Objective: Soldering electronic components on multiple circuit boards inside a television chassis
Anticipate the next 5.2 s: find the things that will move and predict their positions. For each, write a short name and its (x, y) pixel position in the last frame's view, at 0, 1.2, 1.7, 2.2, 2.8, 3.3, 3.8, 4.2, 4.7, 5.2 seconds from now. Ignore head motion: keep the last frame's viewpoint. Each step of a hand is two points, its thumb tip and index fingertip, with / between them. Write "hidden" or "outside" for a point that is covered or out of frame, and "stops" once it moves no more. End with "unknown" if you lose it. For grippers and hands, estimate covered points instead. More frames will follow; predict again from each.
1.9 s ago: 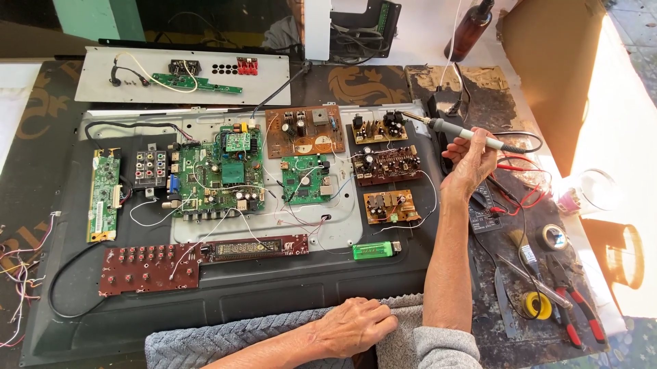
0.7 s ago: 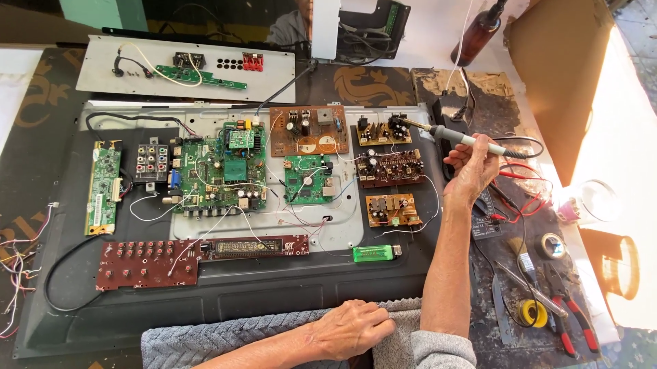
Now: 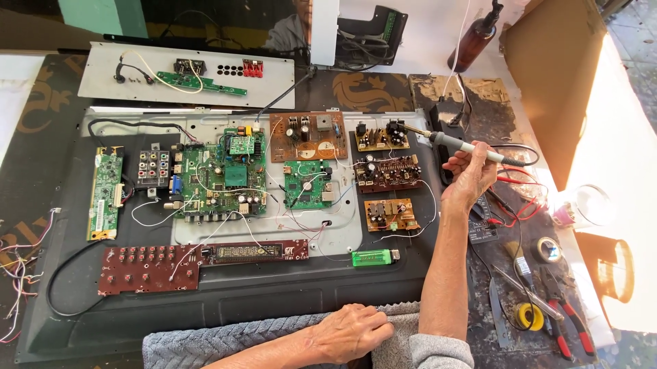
grey soldering iron: (465, 147) (468, 148) (468, 149) (462, 149) (457, 147) (473, 151) (469, 150) (473, 152) (476, 155) (478, 162)
right hand: (483, 143)/(473, 144) (488, 145)/(477, 146) (489, 146)/(476, 146) (481, 143)/(468, 147) (474, 140)/(462, 143) (493, 149)/(480, 150) (489, 147)/(477, 149) (494, 149)/(482, 151) (497, 152)/(481, 154) (502, 155)/(488, 165)

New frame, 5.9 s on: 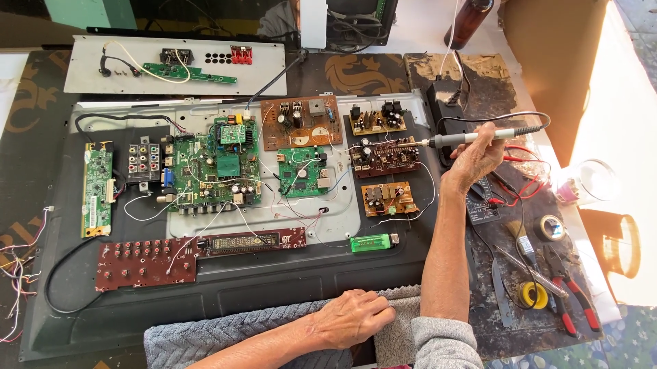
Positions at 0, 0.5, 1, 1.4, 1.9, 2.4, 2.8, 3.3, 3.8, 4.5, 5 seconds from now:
grey soldering iron: (468, 137) (467, 137) (458, 133) (457, 134) (457, 133) (453, 130) (447, 130) (457, 132) (452, 128) stops
right hand: (488, 127)/(478, 137) (488, 126)/(478, 137) (476, 120)/(464, 133) (476, 120)/(464, 133) (475, 121)/(464, 133) (468, 116)/(456, 131) (461, 117)/(450, 129) (473, 118)/(462, 129) (473, 117)/(454, 126) stops

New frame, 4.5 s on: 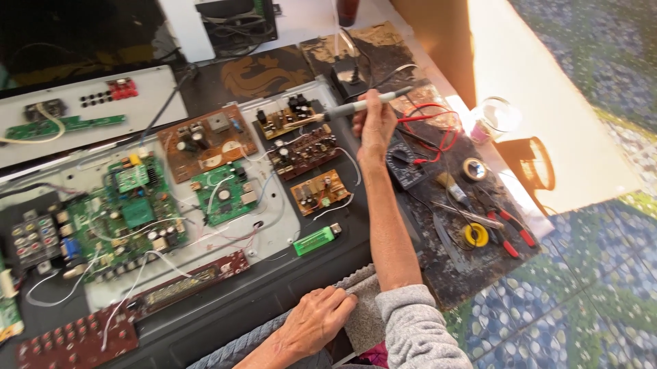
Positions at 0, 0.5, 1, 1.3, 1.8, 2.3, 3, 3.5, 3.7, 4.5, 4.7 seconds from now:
grey soldering iron: (357, 107) (355, 107) (378, 105) (391, 109) (402, 113) (400, 110) (408, 112) (398, 111) (403, 112) (394, 113) (402, 112)
right hand: (372, 90)/(360, 101) (366, 91)/(357, 106) (394, 93)/(383, 108) (412, 95)/(401, 106) (422, 96)/(408, 106) (421, 94)/(407, 111) (428, 99)/(421, 104) (418, 96)/(406, 108) (422, 98)/(411, 106) (413, 95)/(403, 107) (425, 97)/(417, 98)

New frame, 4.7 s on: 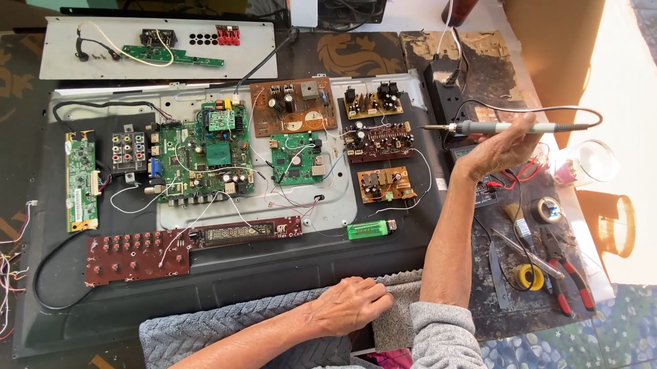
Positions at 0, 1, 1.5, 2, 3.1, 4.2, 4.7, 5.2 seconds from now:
grey soldering iron: (499, 127) (468, 116) (465, 117) (459, 117) (440, 113) (439, 114) stops
right hand: (532, 118)/(520, 117) (490, 101)/(473, 118) (489, 102)/(472, 118) (481, 100)/(466, 117) (458, 94)/(443, 109) (457, 96)/(443, 109) stops

